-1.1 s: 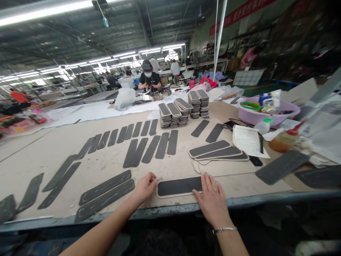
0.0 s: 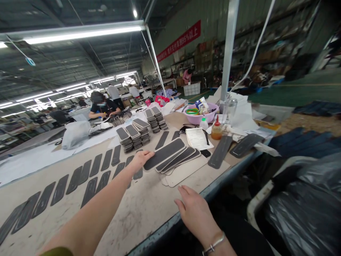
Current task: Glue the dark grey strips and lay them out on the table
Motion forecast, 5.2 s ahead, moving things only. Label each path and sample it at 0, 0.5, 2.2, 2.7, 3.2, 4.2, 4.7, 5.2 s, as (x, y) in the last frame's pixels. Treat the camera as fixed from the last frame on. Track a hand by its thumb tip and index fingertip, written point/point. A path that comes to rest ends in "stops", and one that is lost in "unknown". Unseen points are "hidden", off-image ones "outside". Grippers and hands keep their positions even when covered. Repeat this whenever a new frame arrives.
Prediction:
dark grey strip: hidden hidden outside outside outside (105, 246) (133, 220) (132, 220)
beige backing piece: (186, 171) (187, 170) hidden (144, 218) (129, 225) (129, 225) (129, 225) (127, 229)
left hand: (155, 153)/(152, 157) (178, 184)/(175, 182) outside outside outside outside (128, 230)/(127, 235) (133, 233)/(130, 235)
right hand: (180, 199)/(177, 189) (178, 205)/(174, 197) unknown

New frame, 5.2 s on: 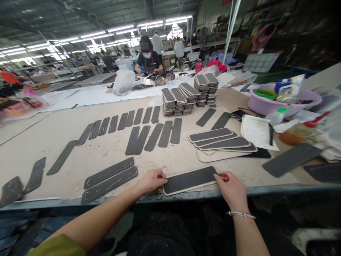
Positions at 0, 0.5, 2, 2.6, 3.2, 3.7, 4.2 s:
beige backing piece: (191, 187) (189, 186) (195, 190) (197, 189) (207, 193) (213, 195) (219, 196)
left hand: (167, 182)/(165, 182) (166, 181)/(164, 178) (164, 182)/(169, 180) (164, 181)/(169, 181) (178, 178)/(177, 166) unknown
right hand: (217, 175)/(219, 177) (216, 175)/(220, 177) (223, 177)/(221, 173) (194, 183)/(202, 169) (205, 178)/(215, 168) unknown

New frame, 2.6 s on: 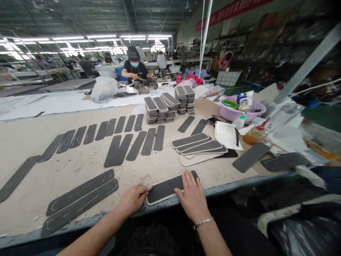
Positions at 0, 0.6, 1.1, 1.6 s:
dark grey strip: (172, 187) (175, 185) (176, 183) (177, 181)
beige backing piece: (173, 193) (180, 196) (186, 196) (191, 196)
left hand: (146, 191)/(151, 190) (160, 186)/(159, 173) unknown
right hand: (176, 188)/(183, 173) (185, 182)/(195, 171) unknown

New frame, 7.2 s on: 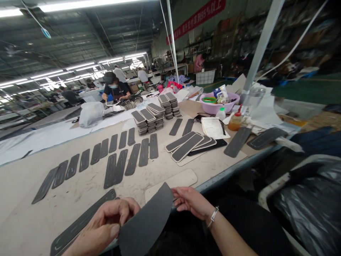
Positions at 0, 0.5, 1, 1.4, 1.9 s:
dark grey strip: (147, 223) (163, 194) (170, 187) stops
beige backing piece: (172, 183) (172, 183) (172, 183) (172, 183) (163, 190)
left hand: (123, 227)/(120, 229) (134, 198)/(134, 199) (146, 190)/(143, 195) (145, 192)/(145, 195) (147, 193)/(146, 195)
right hand: (176, 188)/(171, 195) (189, 177)/(188, 178) (192, 172)/(193, 174) stops

